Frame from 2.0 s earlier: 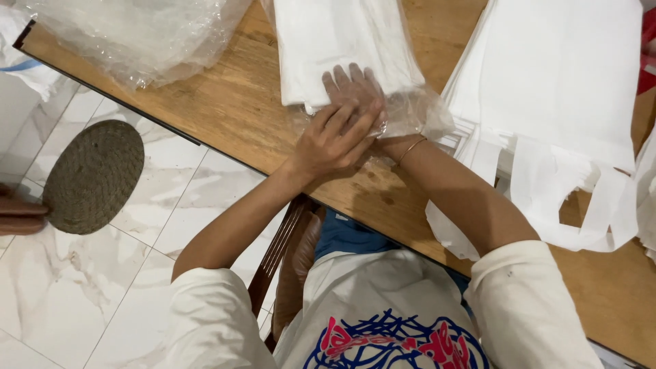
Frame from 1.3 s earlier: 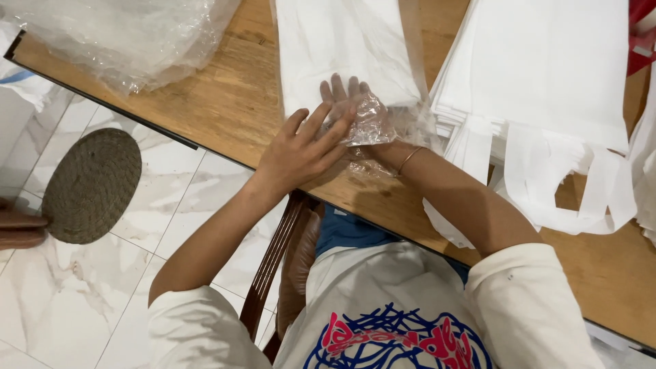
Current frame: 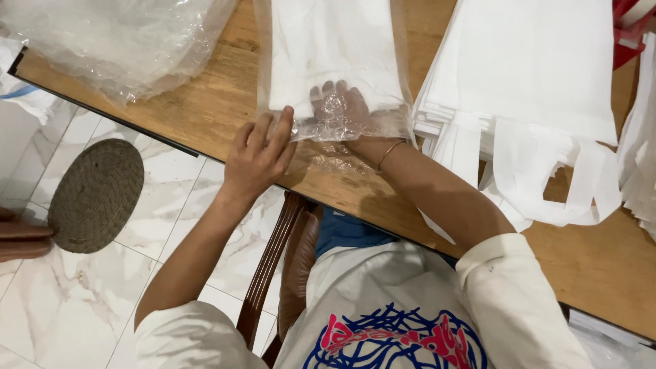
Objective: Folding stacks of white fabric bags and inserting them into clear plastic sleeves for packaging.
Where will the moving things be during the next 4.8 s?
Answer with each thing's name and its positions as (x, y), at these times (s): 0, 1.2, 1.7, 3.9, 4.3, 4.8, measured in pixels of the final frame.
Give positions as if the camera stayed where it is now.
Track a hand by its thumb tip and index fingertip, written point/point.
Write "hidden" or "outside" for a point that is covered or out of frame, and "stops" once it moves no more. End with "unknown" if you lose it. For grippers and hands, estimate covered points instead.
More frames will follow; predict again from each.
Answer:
clear plastic sleeve: (333, 77) (347, 67) stops
bundle of white fabric bags: (333, 53) (352, 43) stops
bundle of white fabric bags: (535, 62) (535, 62) (544, 83) (618, 46) (566, 65) (533, 62)
left hand: (289, 128)/(292, 123) (492, 166)/(501, 120) (514, 110)/(496, 79) (574, 128)/(606, 80) (566, 138)/(614, 129) (542, 161)/(560, 153)
right hand: (335, 79)/(321, 76) (613, 140)/(615, 124) (610, 123)/(603, 120) outside (614, 120)/(611, 116) (628, 108)/outside

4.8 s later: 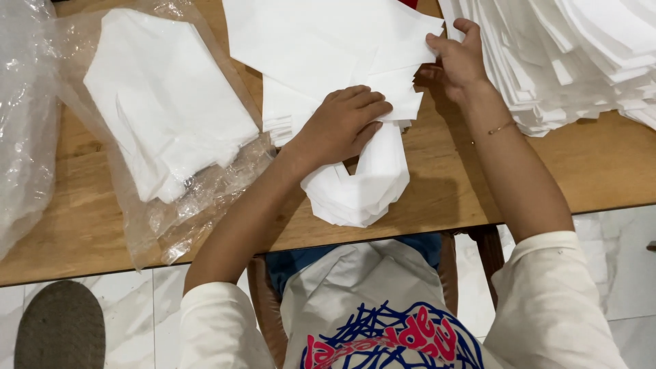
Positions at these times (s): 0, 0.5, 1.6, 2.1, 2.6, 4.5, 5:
clear plastic sleeve: (169, 128) (169, 128) (169, 128) (169, 128) (169, 128) (169, 128) (176, 159)
bundle of white fabric bags: (328, 43) (337, 35) (333, 46) (354, 51) (341, 32) (258, 85) (284, 169)
left hand: (379, 124)/(390, 109) (376, 87)/(365, 66) (373, 75)/(368, 4) (338, 76)/(318, 61) (341, 49)/(307, 49) (209, 78)/(216, 81) (192, 213)/(207, 198)
right hand: (430, 39)/(452, 21) (428, 47)/(432, 6) (402, 59)/(400, 36) (432, 44)/(440, 30) unknown

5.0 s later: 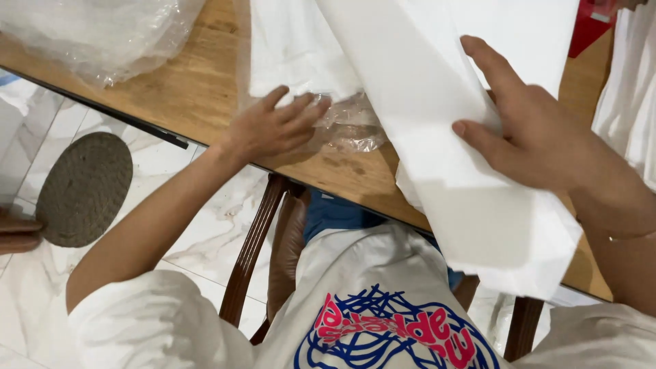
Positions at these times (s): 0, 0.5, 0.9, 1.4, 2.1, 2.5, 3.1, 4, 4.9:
clear plastic sleeve: (308, 72) (312, 68) (317, 64) (315, 51) (317, 63) (312, 72) (319, 65) stops
bundle of white fabric bags: (441, 123) (379, 196) (335, 114) (316, 96) (321, 88) (312, 50) (309, 44) (313, 38) (314, 46)
right hand: (467, 128)/(474, 39) (401, 202)/(377, 147) (313, 80)/(311, 83) (287, 54)/(309, 39) (327, 146)/(315, 125) (316, 106)/(303, 94) (308, 104)/(312, 65) (315, 107)/(320, 68) (329, 100)/(341, 78)

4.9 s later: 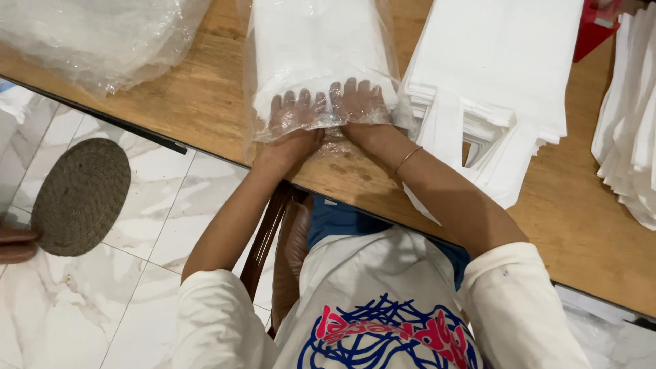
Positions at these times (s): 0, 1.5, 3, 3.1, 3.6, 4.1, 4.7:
clear plastic sleeve: (323, 70) (327, 72) (348, 50) stops
bundle of white fabric bags: (320, 53) (325, 57) (351, 27) stops
bundle of white fabric bags: (494, 59) (494, 59) (503, 60) (503, 61) (507, 62) (525, 55) (570, 39)
left hand: (291, 119)/(298, 99) (336, 135)/(334, 101) (427, 100)/(457, 80) (429, 98)/(457, 79) (434, 87)/(456, 75) (461, 46)/(476, 37) outside
right hand: (333, 106)/(345, 83) (343, 154)/(331, 126) (535, 128)/(532, 106) (536, 126)/(533, 107) (556, 117)/(547, 106) (588, 94)/(591, 77) outside

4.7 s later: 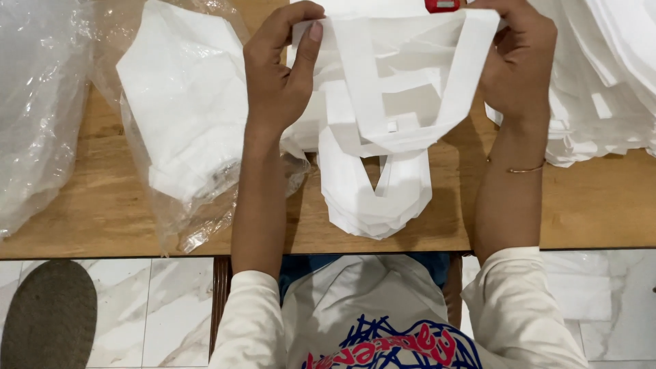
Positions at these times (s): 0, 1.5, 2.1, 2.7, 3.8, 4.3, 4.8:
bundle of white fabric bags: (390, 46) (382, 67) (376, 70) (386, 63) (376, 71) (364, 62) (427, 53)
left hand: (316, 31)/(314, 7) (309, 80)/(316, 67) (329, 77)/(328, 70) (346, 113)/(309, 46) (347, 81)/(327, 74) (345, 91)/(358, 106) (376, 74)/(314, 35)
right hand: (474, 29)/(469, 24) (480, 65)/(464, 29) (440, 71)/(466, 44) (471, 31)/(483, 15) (455, 77)/(454, 65) (395, 118)/(394, 85) (531, 15)/(538, 32)

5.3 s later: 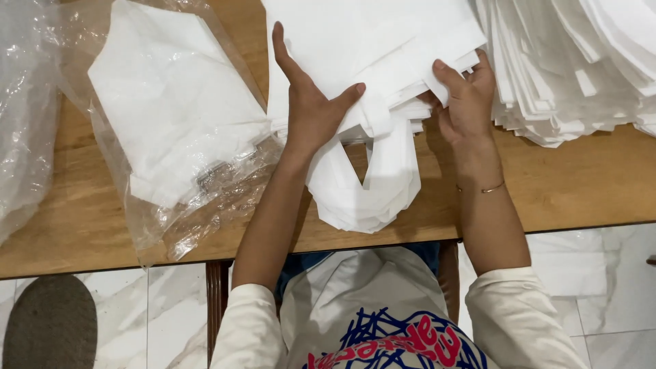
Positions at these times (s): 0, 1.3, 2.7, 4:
bundle of white fabric bags: (374, 46) (357, 48) (381, 64) (382, 58)
left hand: (363, 85)/(280, 23) (364, 89)/(337, 45) (204, 60)/(180, 51) (210, 42)/(186, 37)
right hand: (436, 61)/(456, 47) (383, 92)/(377, 61) (517, 83)/(528, 71) (515, 76)/(531, 62)

